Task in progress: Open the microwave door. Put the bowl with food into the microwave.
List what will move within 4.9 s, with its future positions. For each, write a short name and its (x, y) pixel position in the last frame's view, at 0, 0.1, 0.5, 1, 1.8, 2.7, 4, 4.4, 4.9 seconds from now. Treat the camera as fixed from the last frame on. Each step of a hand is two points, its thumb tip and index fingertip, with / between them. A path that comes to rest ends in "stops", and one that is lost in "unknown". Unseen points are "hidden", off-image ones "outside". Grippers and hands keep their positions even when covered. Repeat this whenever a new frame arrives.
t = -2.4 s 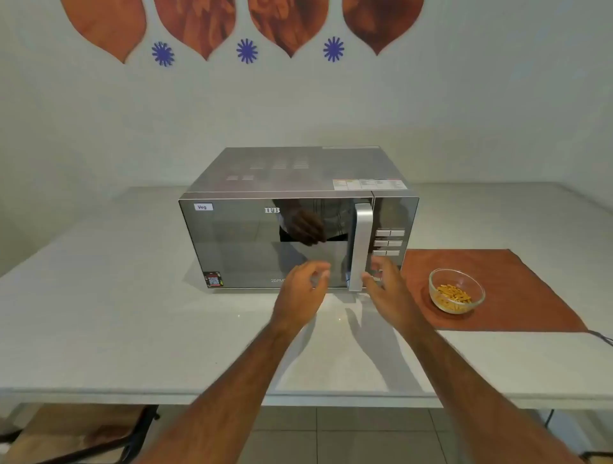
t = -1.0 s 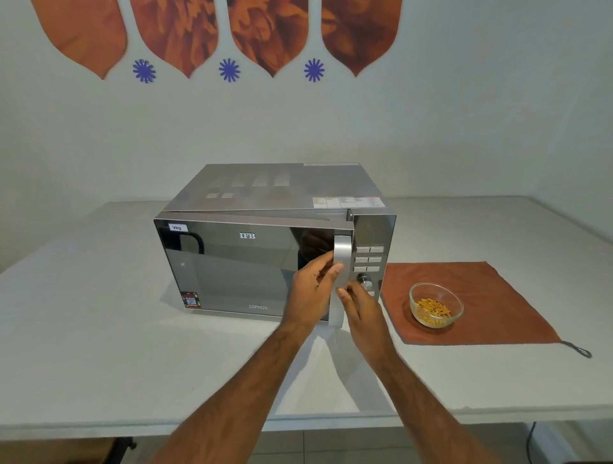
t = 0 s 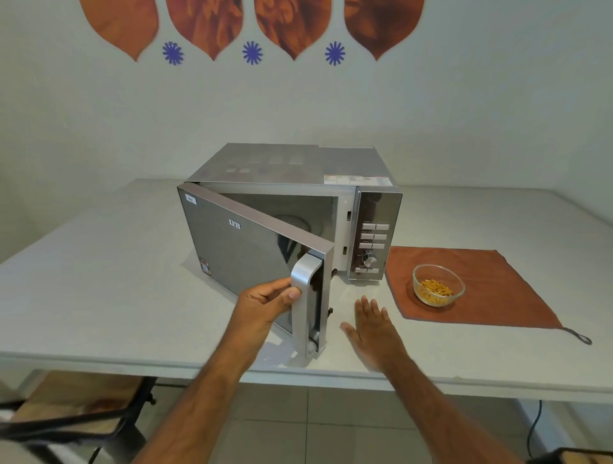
silver microwave door: (247, 262) (247, 266) (225, 271) (183, 288) (144, 294) stops
glass bowl with yellow food: (438, 286) (438, 286) (438, 286) (438, 286) (438, 286) (438, 286) (436, 285) (436, 287) (416, 290)
left hand: (297, 288)/(299, 278) (290, 294)/(294, 284) (238, 329)/(250, 321) (113, 351)/(142, 339) outside (293, 294)/(274, 268) (411, 279)/(403, 278) (420, 284)/(418, 291) (399, 292)/(385, 298)
right hand: (345, 322)/(359, 300) (345, 323)/(360, 300) (345, 324)/(360, 301) (347, 325)/(360, 301) (346, 324)/(358, 301) (346, 324)/(359, 300) (456, 282)/(467, 284) (456, 287)/(455, 290) (438, 289)/(438, 293)

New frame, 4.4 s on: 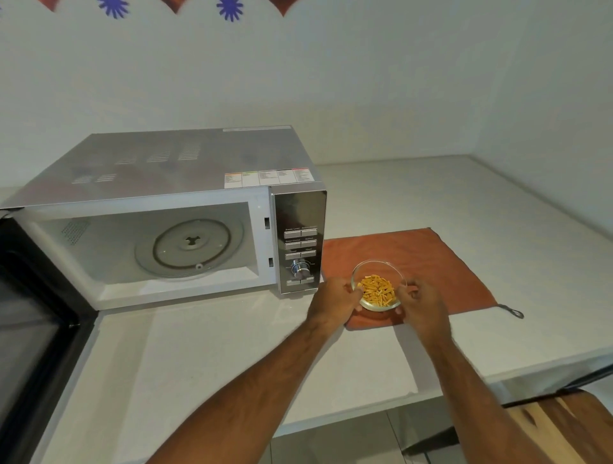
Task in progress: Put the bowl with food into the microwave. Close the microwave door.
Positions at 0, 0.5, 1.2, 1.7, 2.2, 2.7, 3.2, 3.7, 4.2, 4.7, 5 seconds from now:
glass bowl with yellow food: (378, 287) (357, 299) (263, 314) (200, 275) (191, 244) (191, 238) stops
left hand: (361, 289)/(360, 296) (339, 306)/(323, 317) (238, 316)/(229, 330) (172, 279)/(171, 294) (169, 244)/(170, 254) (167, 236)/(171, 250) (161, 229)/(171, 247) (168, 265)/(181, 276) (212, 332)/(217, 324) (224, 347)/(226, 335) (214, 327)/(215, 313)
right hand: (398, 285)/(398, 288) (380, 294)/(381, 299) (288, 307)/(293, 312) (224, 272)/(226, 272) (215, 238)/(210, 234) (210, 232)/(209, 232) (209, 232)/(212, 226) (210, 261)/(206, 257) (242, 321)/(240, 316) (262, 356)/(273, 320) (259, 361)/(275, 321)

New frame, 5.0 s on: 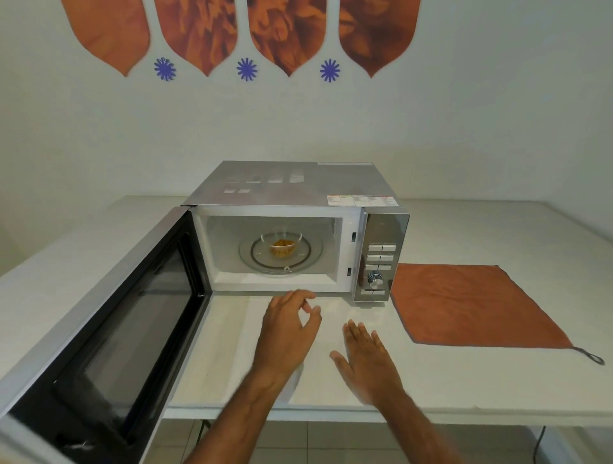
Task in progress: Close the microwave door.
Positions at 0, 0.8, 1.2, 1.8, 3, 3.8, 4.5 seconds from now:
silver microwave door: (126, 330) (126, 330) (152, 328) (208, 308) (269, 273) (273, 265) (272, 264)
left hand: (315, 306)/(316, 296) (50, 267)/(58, 284) (14, 313)/(46, 336) (146, 353)/(185, 375) (351, 266)/(351, 266) (357, 247)/(353, 240) (357, 242)/(353, 237)
right hand: (335, 350)/(347, 323) (336, 351)/(348, 323) (336, 352)/(347, 326) (337, 353)/(347, 326) (347, 308)/(345, 303) (354, 281)/(350, 274) (355, 274)/(351, 268)

